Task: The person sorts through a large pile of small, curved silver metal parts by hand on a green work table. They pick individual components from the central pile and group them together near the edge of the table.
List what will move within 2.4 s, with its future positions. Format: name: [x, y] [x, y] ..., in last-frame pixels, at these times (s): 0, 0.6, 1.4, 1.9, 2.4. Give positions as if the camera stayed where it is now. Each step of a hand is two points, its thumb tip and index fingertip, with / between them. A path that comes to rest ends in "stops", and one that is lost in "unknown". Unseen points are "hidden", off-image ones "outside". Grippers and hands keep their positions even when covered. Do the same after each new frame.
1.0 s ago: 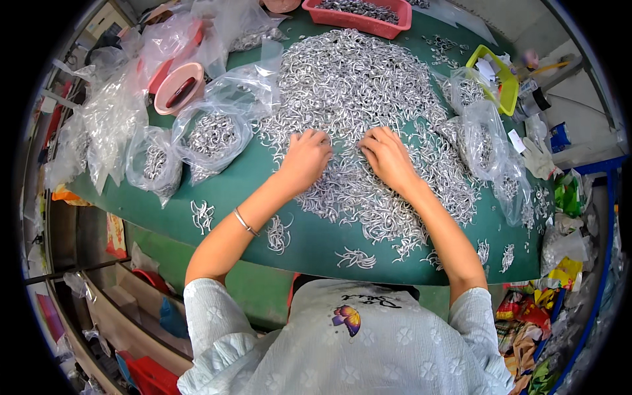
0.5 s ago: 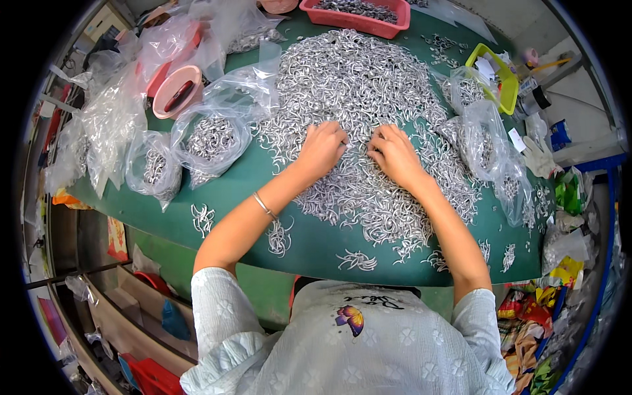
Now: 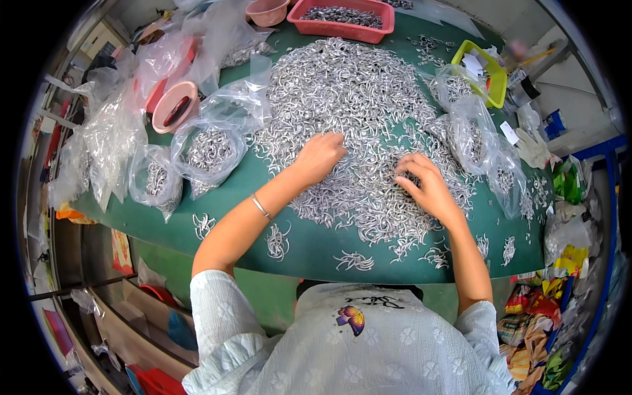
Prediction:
small curved silver metal part: [396, 175] [433, 212] [512, 237] hidden hidden
left hand: [341, 157]/[339, 154] [337, 146]/[337, 143] [404, 210]/[419, 190] [391, 191]/[400, 175] [359, 157]/[368, 146]
right hand: [398, 181]/[399, 173] [435, 219]/[435, 211] [513, 236]/[512, 237] [502, 235]/[505, 221] [438, 217]/[445, 210]

